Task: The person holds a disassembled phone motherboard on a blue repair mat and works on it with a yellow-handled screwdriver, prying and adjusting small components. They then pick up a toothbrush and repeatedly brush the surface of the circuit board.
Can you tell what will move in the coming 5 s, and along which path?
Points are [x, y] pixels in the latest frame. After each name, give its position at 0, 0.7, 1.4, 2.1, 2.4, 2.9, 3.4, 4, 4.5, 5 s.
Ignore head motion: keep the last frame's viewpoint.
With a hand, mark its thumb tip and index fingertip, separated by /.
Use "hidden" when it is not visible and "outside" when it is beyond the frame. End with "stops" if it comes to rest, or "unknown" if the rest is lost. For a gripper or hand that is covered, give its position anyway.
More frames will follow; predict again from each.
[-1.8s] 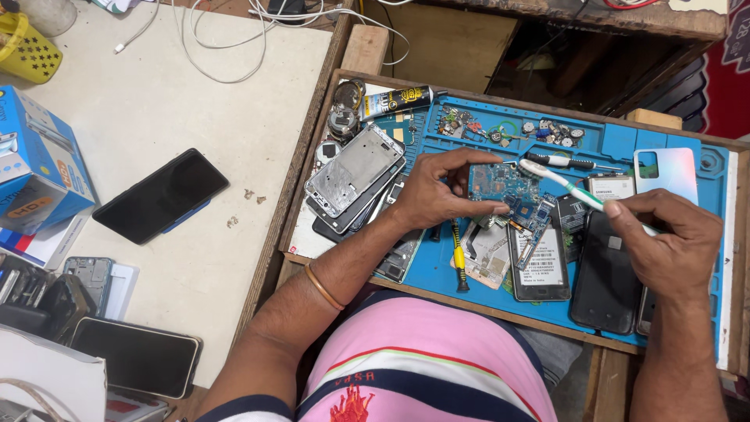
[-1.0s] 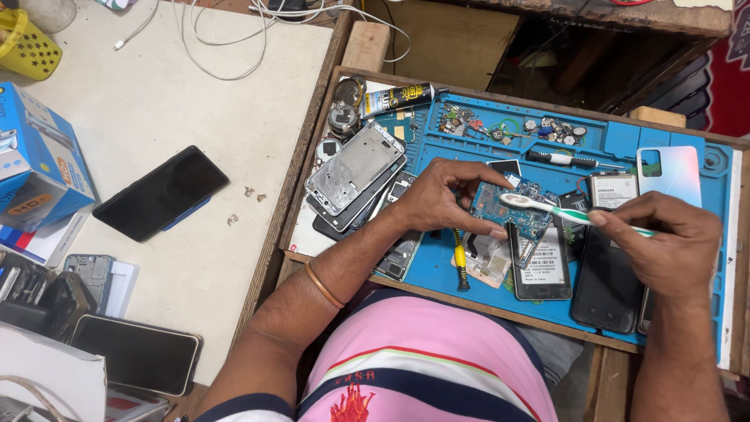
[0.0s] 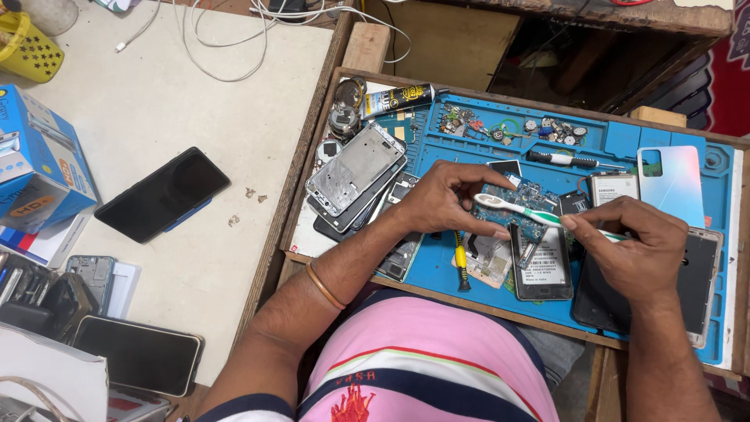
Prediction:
blue phone motherboard: [518, 211] [517, 208] [515, 194] [514, 187] [514, 189] [515, 193] [515, 194] [512, 184] stops
white and green toothbrush: [545, 218] [540, 216] [568, 203] [571, 212] [584, 194] [570, 195] [567, 198] [582, 193] stops
left hand: [498, 236]/[510, 192] [499, 236]/[510, 194] [501, 215]/[505, 166] [499, 206]/[500, 160] [501, 206]/[500, 161] [501, 213]/[501, 166] [500, 211]/[502, 167] [500, 201]/[496, 156] stops
right hand: [570, 220]/[582, 222] [567, 218]/[578, 218] [594, 203]/[607, 208] [587, 227]/[591, 220] [600, 211]/[610, 206] [584, 210]/[596, 201] [582, 215]/[593, 202] [591, 207]/[603, 201] stops

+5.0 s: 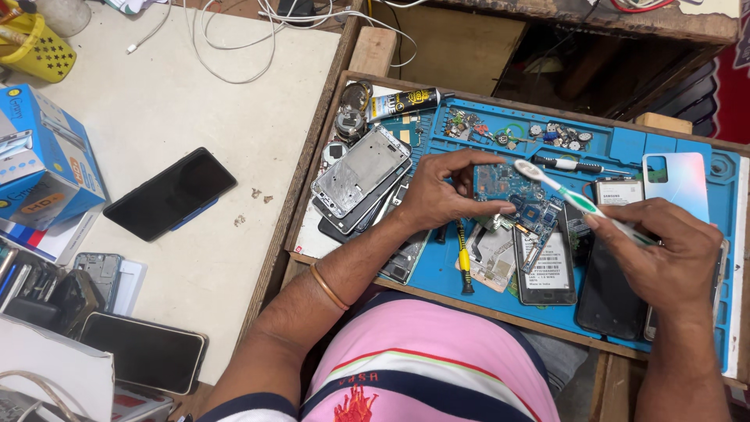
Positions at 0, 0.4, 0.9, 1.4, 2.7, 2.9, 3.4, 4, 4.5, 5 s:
white and green toothbrush: [579, 200] [555, 213] [564, 208] [569, 204] [559, 205] [575, 195] [568, 197] [550, 203] [550, 207] [557, 206]
right hand: [591, 216]/[605, 210] [576, 230]/[583, 221] [582, 226]/[594, 215] [583, 222]/[597, 212] [576, 223]/[589, 218] [587, 212]/[599, 207] [580, 215]/[592, 210] [566, 222]/[574, 215] [566, 228]/[577, 216] [572, 226]/[585, 216]

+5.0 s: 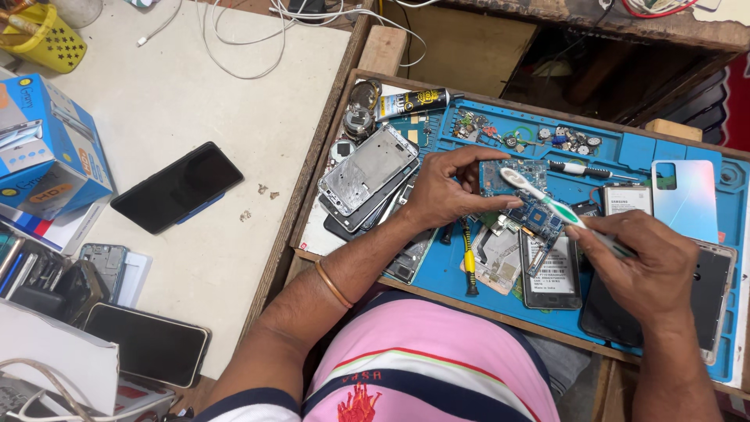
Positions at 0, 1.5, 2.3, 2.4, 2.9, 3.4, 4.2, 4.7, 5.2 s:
blue phone motherboard: [523, 190] [525, 195] [524, 205] [524, 209] [529, 214] [528, 214] [527, 214] [525, 212] [515, 179]
white and green toothbrush: [562, 210] [551, 218] [613, 178] [611, 174] [576, 186] [576, 186] [575, 187] [579, 183] [587, 190]
left hand: [511, 205]/[508, 159] [510, 211]/[511, 167] [508, 226]/[518, 182] [508, 234]/[521, 188] [510, 245]/[525, 200] [510, 243]/[525, 197] [508, 243]/[526, 195] [511, 239]/[526, 191] [505, 196]/[503, 149]
right hand: [577, 230]/[591, 221] [569, 237]/[579, 233] [623, 220]/[634, 199] [612, 214]/[609, 198] [549, 250]/[563, 208] [545, 255]/[560, 209] [544, 254]/[560, 209] [545, 253]/[564, 205] [591, 219]/[598, 188]

